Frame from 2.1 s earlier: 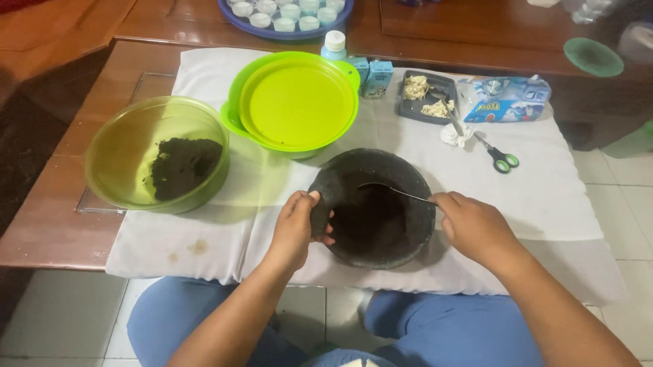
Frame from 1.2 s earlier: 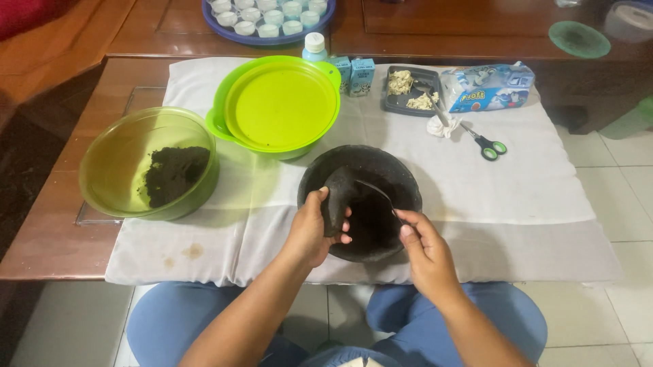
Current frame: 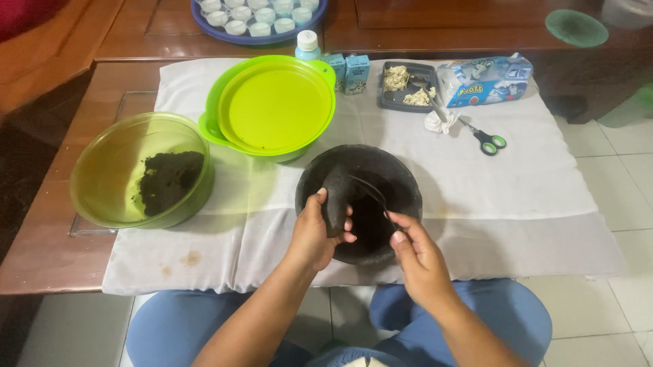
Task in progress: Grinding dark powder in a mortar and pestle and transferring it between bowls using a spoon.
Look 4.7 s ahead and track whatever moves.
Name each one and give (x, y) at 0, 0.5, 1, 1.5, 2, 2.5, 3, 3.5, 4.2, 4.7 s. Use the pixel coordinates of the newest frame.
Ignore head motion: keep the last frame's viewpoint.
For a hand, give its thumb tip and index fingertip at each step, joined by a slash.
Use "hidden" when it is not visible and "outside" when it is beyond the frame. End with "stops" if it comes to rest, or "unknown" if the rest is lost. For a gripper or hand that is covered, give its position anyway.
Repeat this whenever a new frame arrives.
dark stone pestle: (337, 199) (339, 199) (340, 197) (343, 199) (343, 199) (343, 201) (273, 83) (262, 94) (256, 96) (256, 106)
metal spoon: (379, 197) (373, 192) (373, 193) (374, 186) (382, 185) (398, 183) (410, 192) (408, 188) (411, 189) (401, 171)
left hand: (319, 192)/(341, 196) (321, 191)/(348, 203) (322, 190)/(346, 193) (325, 192)/(354, 199) (323, 191)/(356, 198) (322, 191)/(354, 202) (284, 98)/(270, 102) (266, 100)/(248, 112) (262, 108)/(241, 102) (292, 150)/(280, 136)
right hand: (396, 239)/(387, 218) (389, 232)/(383, 210) (385, 240)/(381, 209) (390, 235)/(383, 201) (395, 232)/(385, 201) (412, 226)/(404, 194) (419, 228)/(415, 203) (418, 223)/(414, 201) (421, 222)/(415, 212) (424, 185)/(423, 184)

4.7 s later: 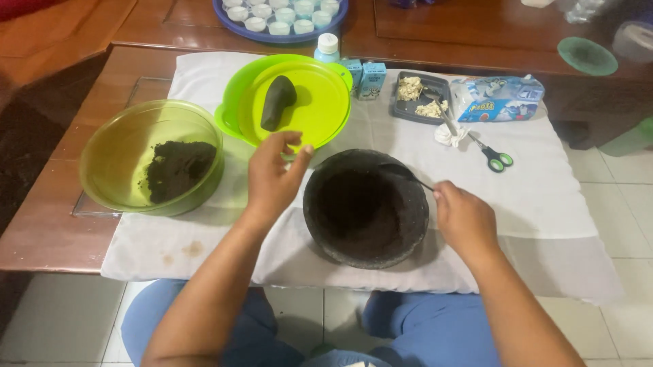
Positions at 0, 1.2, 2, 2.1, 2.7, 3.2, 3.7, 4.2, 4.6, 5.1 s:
dark stone mortar: (365, 209) (368, 215) (388, 235) (376, 231) (155, 163) (78, 117) (89, 117) (90, 118) (95, 118) (98, 119)
metal spoon: (414, 179) (406, 205) (417, 206) (407, 199) (181, 108) (128, 83) (175, 118) (105, 103) (118, 58) (149, 62)
left hand: (311, 151)/(301, 136) (319, 165)/(316, 177) (300, 212)/(315, 222) (265, 223)/(300, 217) (47, 197)/(43, 160) (0, 145)/outside (30, 137)/(8, 117) (23, 134)/(10, 113) (32, 139)/(13, 117) (36, 142)/(13, 118)
right hand: (437, 195)/(436, 194) (426, 225)/(430, 225) (445, 225)/(439, 233) (439, 217)/(433, 224) (216, 120)/(224, 125) (161, 82)/(173, 82) (204, 105)/(214, 107) (136, 93)/(141, 94) (149, 57)/(159, 62) (179, 61)/(191, 65)

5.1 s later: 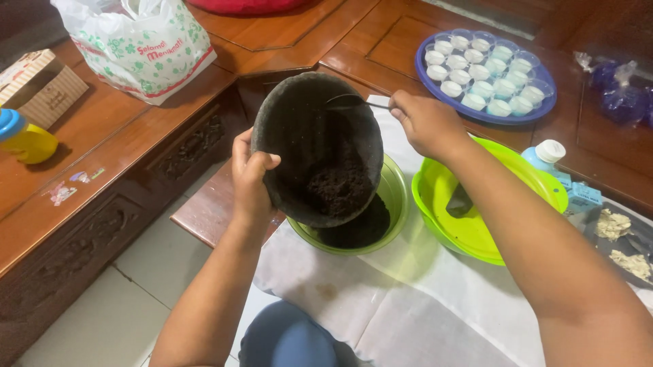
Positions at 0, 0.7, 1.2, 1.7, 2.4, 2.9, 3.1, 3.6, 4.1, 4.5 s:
metal spoon: (365, 103) (374, 111) (370, 149) (347, 149) (306, 175) (333, 214) (335, 202) (351, 214) (361, 126) (372, 171)
left hand: (275, 159)/(263, 130) (274, 157)/(260, 125) (278, 157)/(263, 125) (276, 156)/(262, 127) (277, 157)/(259, 129) (271, 160)/(262, 127) (275, 161)/(264, 125) (280, 151)/(262, 123) (277, 152)/(265, 123) (274, 151)/(255, 114)
right hand: (393, 111)/(398, 113) (401, 124)/(401, 123) (398, 150)/(398, 156) (387, 157)/(368, 157) (316, 218)/(311, 183) (346, 258)/(340, 220) (349, 251)/(341, 213) (374, 251)/(361, 222) (388, 131)/(389, 134) (405, 160)/(395, 163)

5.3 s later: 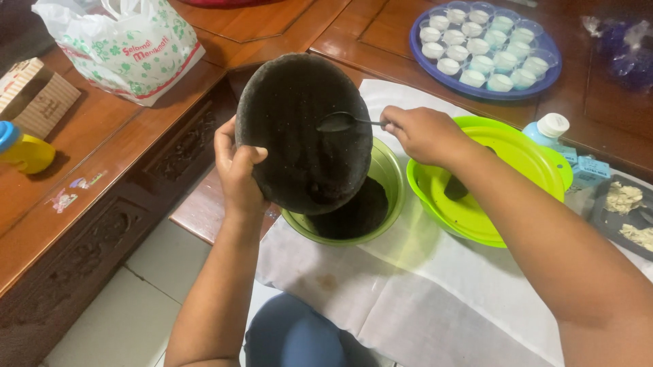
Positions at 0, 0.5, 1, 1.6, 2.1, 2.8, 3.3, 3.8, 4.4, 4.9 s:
metal spoon: (360, 121) (366, 122) (338, 150) (345, 78) (320, 103) (353, 142) (359, 137) (377, 157) (376, 137) (359, 162)
right hand: (392, 125)/(382, 127) (395, 126)/(393, 129) (363, 146)/(365, 158) (371, 87)/(370, 94) (345, 108)/(341, 111) (376, 137)/(374, 141) (389, 127)/(381, 128) (407, 159)/(403, 168) (403, 140)/(399, 144) (385, 163)/(384, 169)

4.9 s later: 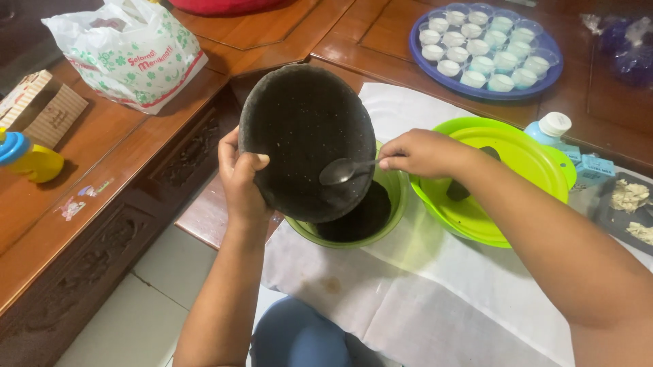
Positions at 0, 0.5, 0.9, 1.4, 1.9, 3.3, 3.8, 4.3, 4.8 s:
dark stone mortar: (307, 143) (304, 141) (302, 142) (310, 145) (308, 146) (303, 149) (355, 196) (505, 302) (538, 302)
metal spoon: (360, 165) (346, 179) (371, 163) (314, 111) (342, 173) (406, 171) (448, 164) (628, 313) outside
left hand: (262, 158)/(245, 125) (257, 157)/(240, 126) (257, 158)/(239, 126) (265, 160)/(249, 129) (260, 161)/(244, 131) (258, 165)/(238, 134) (308, 222)/(291, 182) (463, 302)/(467, 263) (504, 276)/(496, 258)
right hand: (386, 165)/(385, 171) (370, 171)/(370, 179) (395, 163)/(395, 167) (340, 116)/(337, 126) (368, 159)/(367, 167) (439, 204)/(427, 181) (464, 198)/(458, 207) outside/(622, 366) outside

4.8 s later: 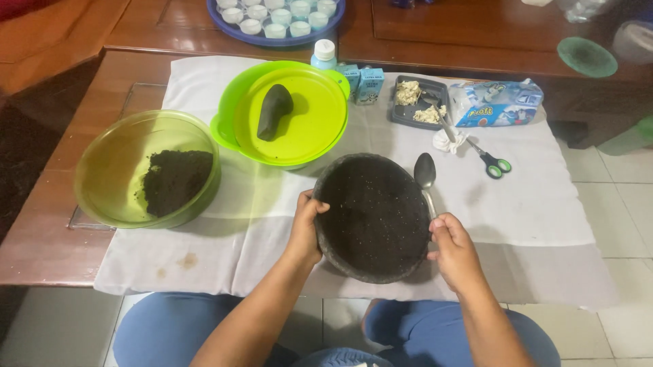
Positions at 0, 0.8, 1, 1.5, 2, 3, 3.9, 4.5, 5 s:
dark stone pestle: (273, 110) (273, 110) (273, 110) (273, 110) (273, 110) (273, 110) (319, 161) (328, 191) (335, 214)
metal spoon: (428, 196) (424, 202) (423, 203) (413, 206) (403, 194) (389, 203) (409, 180) (411, 176) (413, 171)
left hand: (324, 204)/(321, 193) (301, 179)/(310, 185) (296, 181)/(314, 182) (305, 186)/(308, 177) (298, 191)/(293, 180) (285, 179)/(280, 176) (315, 185)/(296, 167) (353, 193)/(329, 174) (334, 147)/(335, 140)
right hand: (439, 220)/(430, 229) (432, 227)/(423, 235) (433, 230)/(424, 238) (436, 224)/(435, 226) (425, 201)/(427, 195) (418, 199)/(420, 185) (438, 199)/(431, 192) (430, 200)/(424, 206) (430, 197)/(423, 200)

